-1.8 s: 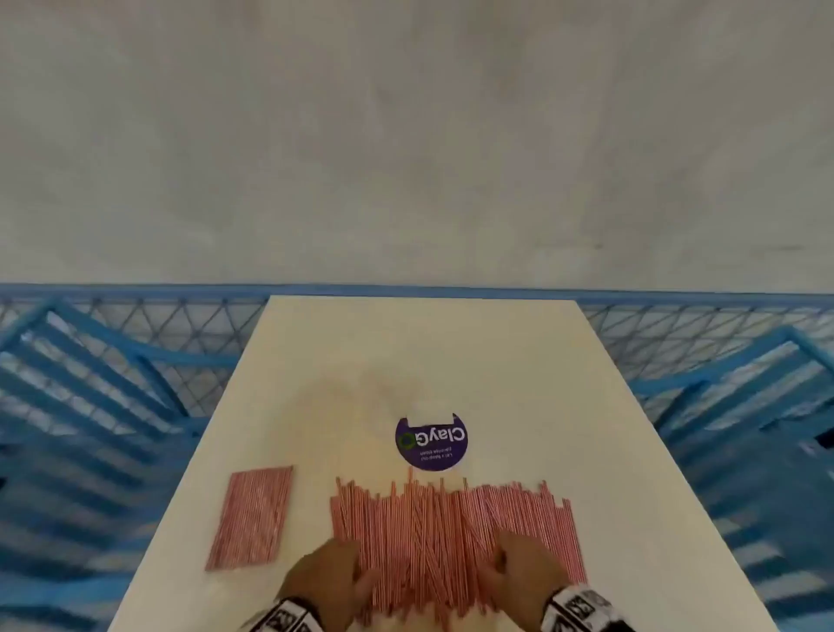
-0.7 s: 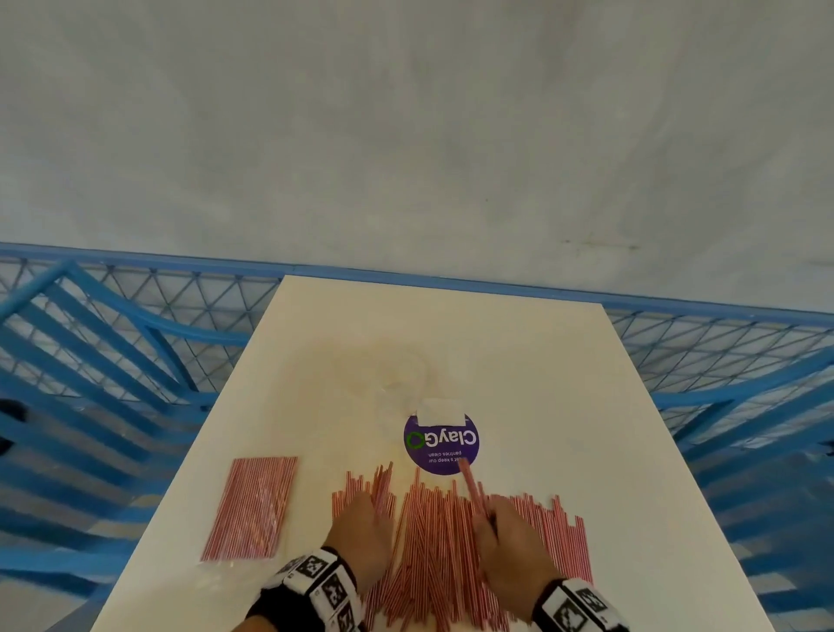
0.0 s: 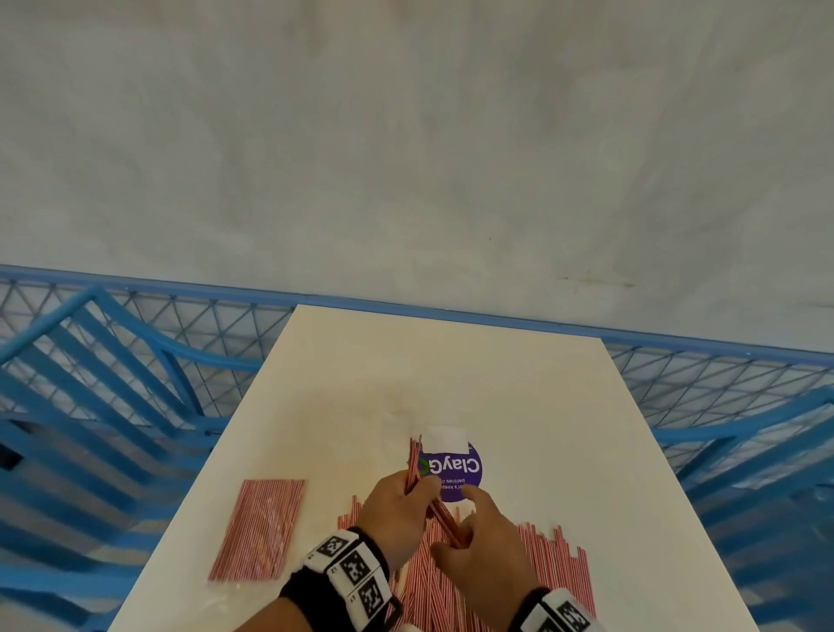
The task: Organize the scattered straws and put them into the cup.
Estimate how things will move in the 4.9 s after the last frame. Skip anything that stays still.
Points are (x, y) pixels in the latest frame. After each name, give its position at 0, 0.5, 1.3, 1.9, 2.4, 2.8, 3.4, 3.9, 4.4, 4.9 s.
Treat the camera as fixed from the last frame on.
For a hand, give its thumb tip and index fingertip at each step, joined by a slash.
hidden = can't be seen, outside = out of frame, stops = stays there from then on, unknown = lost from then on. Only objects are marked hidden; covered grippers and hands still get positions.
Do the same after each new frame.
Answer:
bunch of red striped straws: (429, 495) (397, 467) (452, 490) hidden hidden hidden (453, 479) (420, 402) (399, 353) (405, 378)
left hand: (435, 473)/(435, 504) (404, 435)/(416, 448) (477, 496)/(466, 503) unknown
right hand: (430, 541)/(454, 488) (408, 569)/(425, 594) (461, 418)/(445, 379) unknown

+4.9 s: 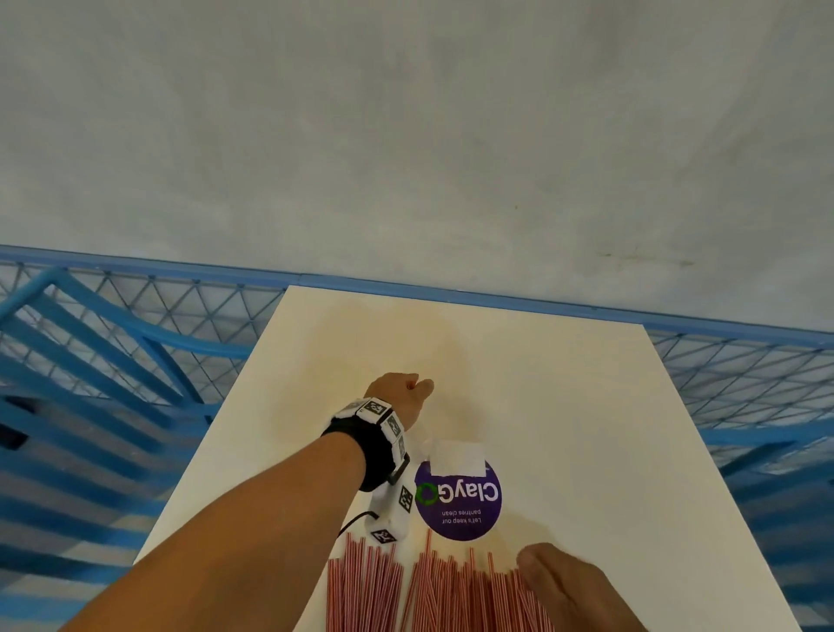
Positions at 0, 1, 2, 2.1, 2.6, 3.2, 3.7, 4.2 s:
bunch of red striped straws: (410, 384) (418, 414) stops
bunch of red striped straws: hidden hidden (471, 570) (464, 569) (433, 566) (429, 551) (429, 536) (463, 568)
left hand: (431, 379)/(422, 399) (428, 610)/(421, 604) (512, 559)/(483, 580) (489, 554)/(471, 583) (437, 484)/(439, 522) (439, 441)/(449, 493) (455, 442)/(445, 493) (503, 502)/(487, 591)
right hand: (530, 553)/(528, 578) outside outside outside outside outside outside outside

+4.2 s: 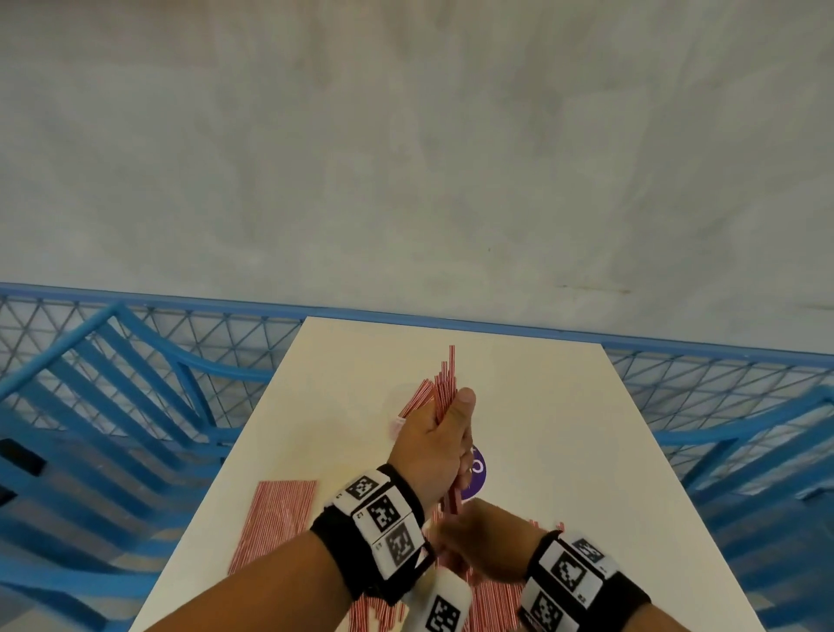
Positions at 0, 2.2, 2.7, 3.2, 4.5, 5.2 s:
bunch of red striped straws: hidden hidden hidden hidden (510, 498) (531, 416)

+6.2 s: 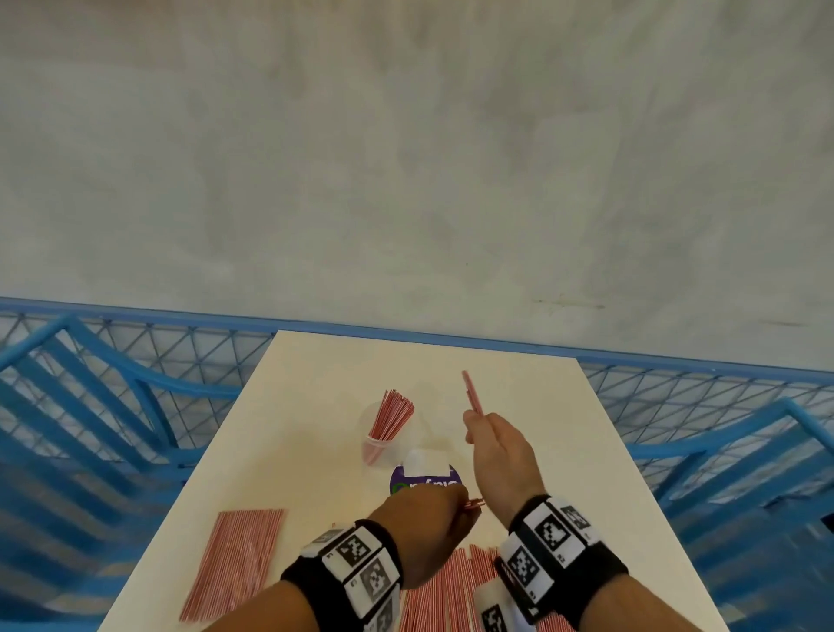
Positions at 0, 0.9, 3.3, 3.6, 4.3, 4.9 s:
bunch of red striped straws: (473, 397) (427, 441) (444, 427) (437, 417) (366, 377) (378, 403)
left hand: (478, 501)/(463, 515) (442, 424)/(417, 458) (475, 373)/(451, 418) (463, 364)/(450, 414) (378, 351)/(390, 364) (395, 395)/(369, 387)
right hand: (475, 406)/(470, 439) (441, 467)/(431, 488) unknown

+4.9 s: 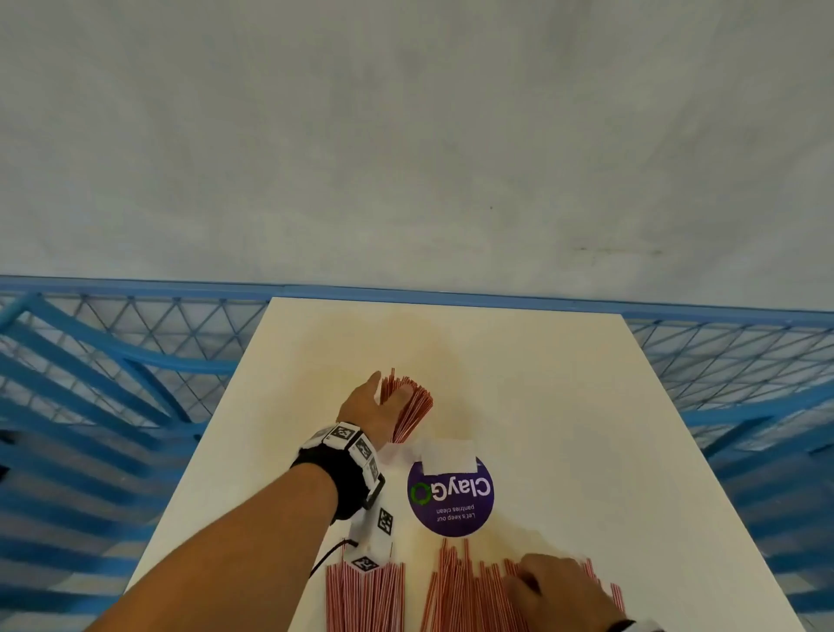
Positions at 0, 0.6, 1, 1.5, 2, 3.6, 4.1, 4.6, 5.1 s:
bunch of red striped straws: hidden hidden hidden hidden (543, 569) (460, 500) (469, 516) (486, 544) (483, 520)
left hand: (407, 385)/(377, 372) (430, 482)/(415, 502) (468, 624)/(438, 615) (427, 624)/(424, 615) (434, 573)/(431, 584) (488, 516)/(440, 556) (503, 521)/(489, 533) (545, 418)/(516, 527) (547, 442)/(515, 534)
right hand: (498, 570)/(520, 594) (539, 562)/(557, 571) outside/(537, 625) outside (543, 597)/(534, 612) (565, 434)/(529, 426) (459, 499)/(446, 405) unknown

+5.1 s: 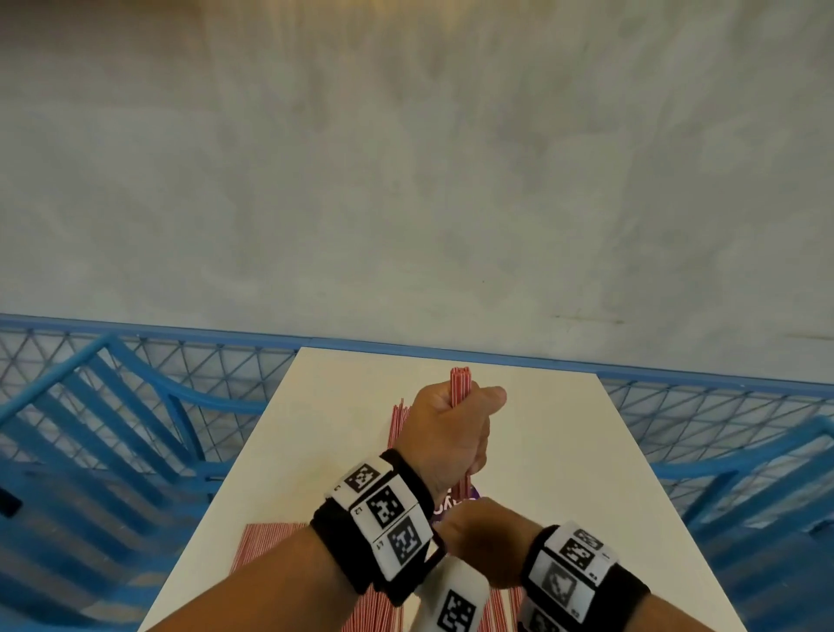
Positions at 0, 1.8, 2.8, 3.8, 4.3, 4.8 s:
bunch of red striped straws: (460, 430) (406, 423) hidden hidden hidden hidden
bunch of red striped straws: hidden hidden hidden (523, 530) (435, 499) (434, 501)
left hand: (497, 396)/(475, 431) (420, 410)/(402, 389) (489, 612)/(462, 595) (478, 506)/(476, 555) (466, 479)/(455, 516) (454, 462)/(449, 488)
right hand: (450, 526)/(451, 532) (525, 557)/(523, 552) (535, 610)/(541, 605) (523, 541)/(517, 548) (450, 527)/(440, 541) (428, 537)/(437, 572)

